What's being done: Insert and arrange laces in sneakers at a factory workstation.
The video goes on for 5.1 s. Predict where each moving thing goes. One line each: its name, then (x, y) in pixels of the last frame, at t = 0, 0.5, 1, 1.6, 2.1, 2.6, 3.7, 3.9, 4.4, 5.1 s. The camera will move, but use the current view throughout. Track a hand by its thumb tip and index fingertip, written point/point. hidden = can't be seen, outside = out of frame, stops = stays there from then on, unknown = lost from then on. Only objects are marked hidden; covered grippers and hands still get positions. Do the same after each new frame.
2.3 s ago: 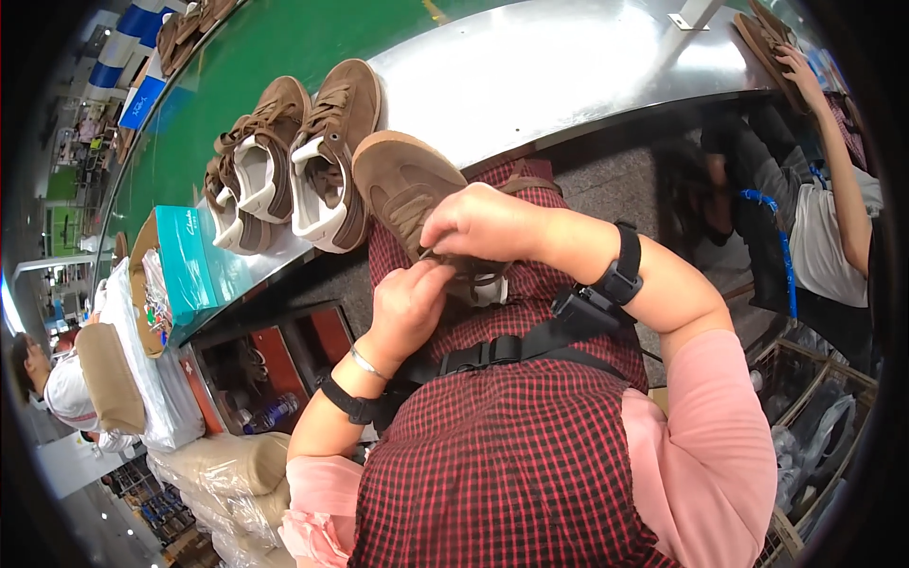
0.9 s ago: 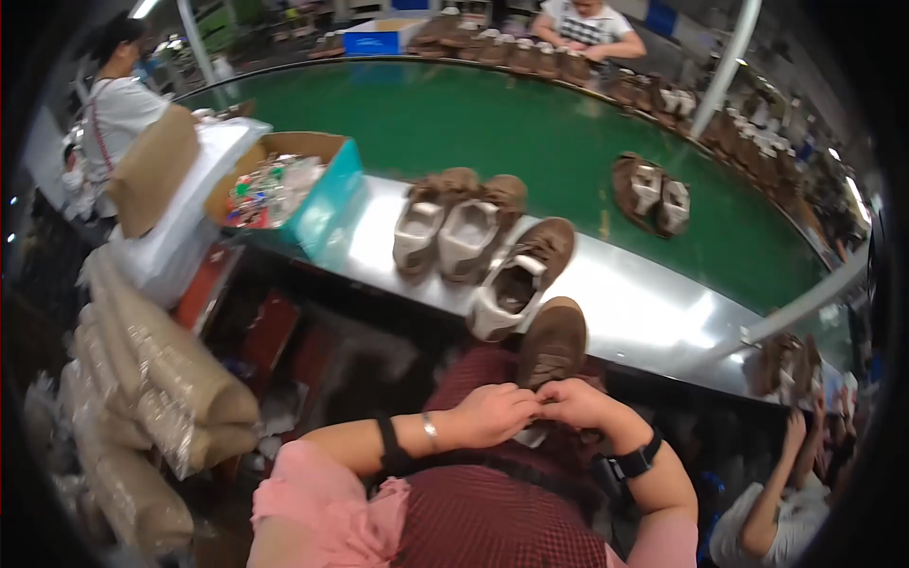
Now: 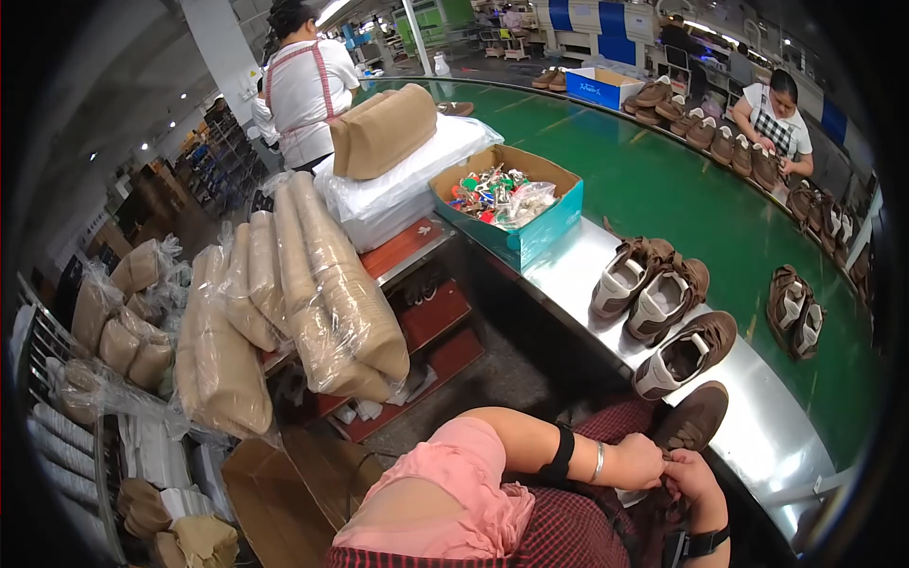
brown flat shoelace: (677, 442) (668, 435) (667, 438) (659, 436) (662, 440) (668, 440) (614, 446) (659, 449) (695, 445) (672, 451)
left hand: (651, 484)/(642, 472) (621, 467)/(614, 460) (642, 470)/(633, 463) (615, 461)/(614, 445) (624, 514)/(631, 507) (632, 486)/(628, 473) (482, 402)/(471, 397) (565, 394)/(561, 386) (689, 425)/(701, 414) (642, 303)/(652, 331)
right hand: (661, 466)/(663, 473) (647, 457)/(652, 464) (648, 458)/(647, 466) (647, 462)/(649, 461) (625, 471)/(639, 474) (642, 460)/(644, 473) (668, 470)/(689, 447) (693, 490)/(697, 481) (702, 495)/(713, 480) (665, 472)/(671, 466)

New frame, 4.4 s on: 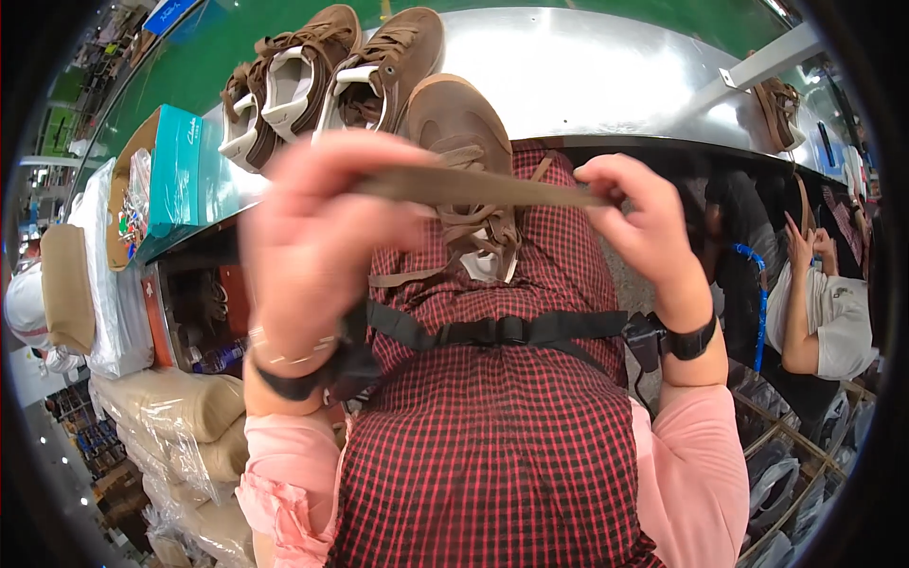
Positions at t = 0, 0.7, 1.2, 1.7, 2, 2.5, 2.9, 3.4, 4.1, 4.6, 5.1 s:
brown suede sneaker: (463, 168) (476, 170) (481, 171) (469, 165) (474, 170) (469, 169) (469, 169) (479, 156) (480, 152) (476, 155) (479, 162)
brown flat shoelace: (480, 190) (458, 225) (477, 216) (500, 206) (505, 210) (493, 196) (493, 170) (503, 172) (505, 165) (505, 177) (508, 187)
left hand: (399, 209)/(408, 167) (169, 193)/(225, 182) (391, 185)/(424, 204) (492, 202)/(496, 189) (485, 214)/(497, 202) (477, 200)/(481, 193) (490, 224)/(492, 216) (484, 217)/(483, 213) (492, 213)/(491, 211) (493, 211)/(494, 206) (498, 232)/(522, 188)
right hand: (586, 211)/(579, 187) (516, 216)/(515, 203) (520, 231)/(517, 219) (515, 229)/(507, 213) (515, 229)/(509, 214) (508, 225)/(509, 219) (521, 227)/(517, 220) (518, 225)/(519, 218) (518, 224)/(513, 211) (520, 218)/(513, 202) (520, 218)/(520, 202)

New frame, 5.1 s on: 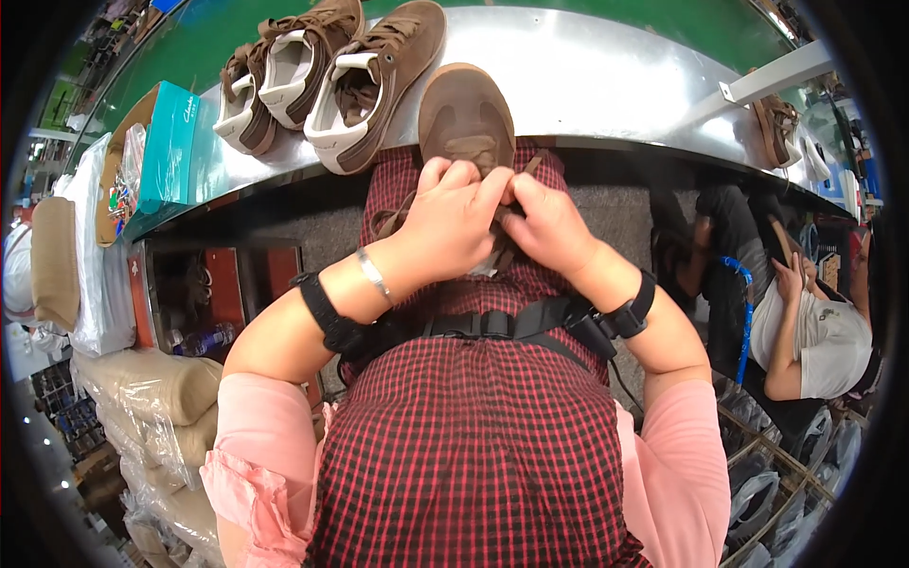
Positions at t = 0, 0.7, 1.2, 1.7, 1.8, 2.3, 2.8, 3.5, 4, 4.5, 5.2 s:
brown flat shoelace: (497, 182) (499, 201) (496, 203) (495, 200) (498, 201) (487, 198) (487, 228) (465, 208) (494, 220) (495, 228) (480, 214)
left hand: (485, 226)/(511, 183) (474, 209)/(501, 192) (474, 207)/(499, 191) (473, 205)/(498, 195) (474, 205)/(499, 196) (473, 206)/(495, 201) (455, 203)/(474, 178) (420, 259)/(410, 253) (462, 195)/(459, 188) (452, 205)/(450, 198) (432, 245)/(426, 222)
right hand: (507, 213)/(508, 197) (483, 254)/(499, 242) (511, 216)/(518, 209) (490, 236)/(503, 236) (497, 231)/(509, 232) (481, 226)/(501, 228) (623, 351)/(637, 343) (507, 244)/(511, 193) (563, 234)/(563, 231) (534, 293)/(540, 285) (572, 278)/(569, 236)

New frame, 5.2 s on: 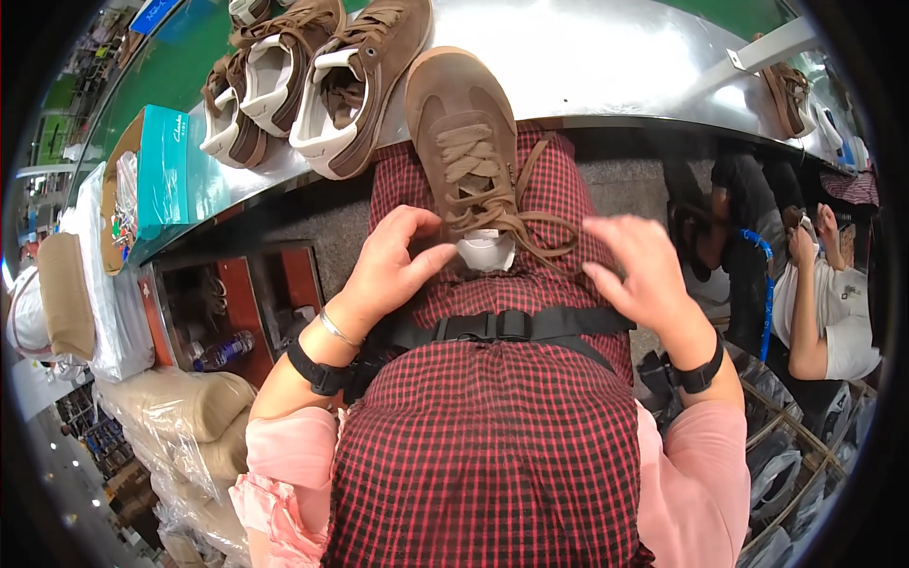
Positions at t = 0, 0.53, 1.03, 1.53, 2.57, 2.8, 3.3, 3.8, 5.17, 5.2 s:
brown flat shoelace: (491, 206) (477, 203) (481, 245) (485, 244) (469, 208) (468, 203) (475, 208) (471, 197) stops
left hand: (443, 243)/(435, 219) (439, 297)/(430, 290) (489, 345)/(495, 349) (470, 524)/(488, 505) (492, 333)/(493, 318) (495, 319)/(500, 300) (493, 323)/(486, 313) stops
right hand: (592, 270)/(587, 227) (527, 229)/(514, 175) (609, 445)/(580, 445) (494, 317)/(461, 302) (490, 239)/(495, 230) (494, 231)/(496, 222) (503, 237)/(505, 224) (491, 231)/(501, 215) (491, 245)/(505, 239) (491, 242)/(504, 237)

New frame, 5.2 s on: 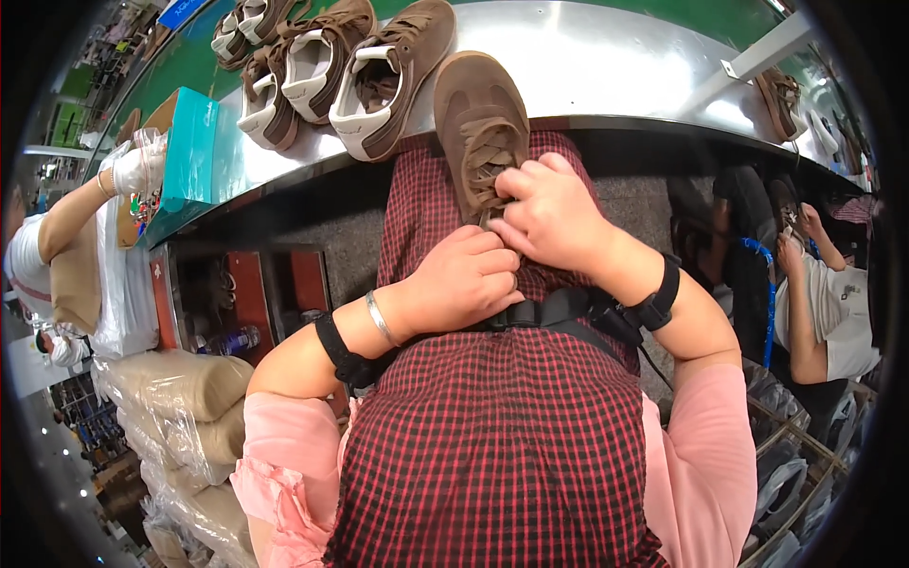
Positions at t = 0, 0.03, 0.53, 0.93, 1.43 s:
brown flat shoelace: (487, 177) (486, 178) (475, 156) (480, 172) (491, 172)
left hand: (503, 303)/(497, 290) (505, 303)/(499, 289) (506, 284)/(502, 271) (498, 268)/(487, 256) (504, 279)/(499, 252)
right hand: (503, 229)/(516, 224) (503, 226)/(515, 221) (493, 210)/(491, 194) (508, 209)/(508, 203) (500, 201)/(510, 162)

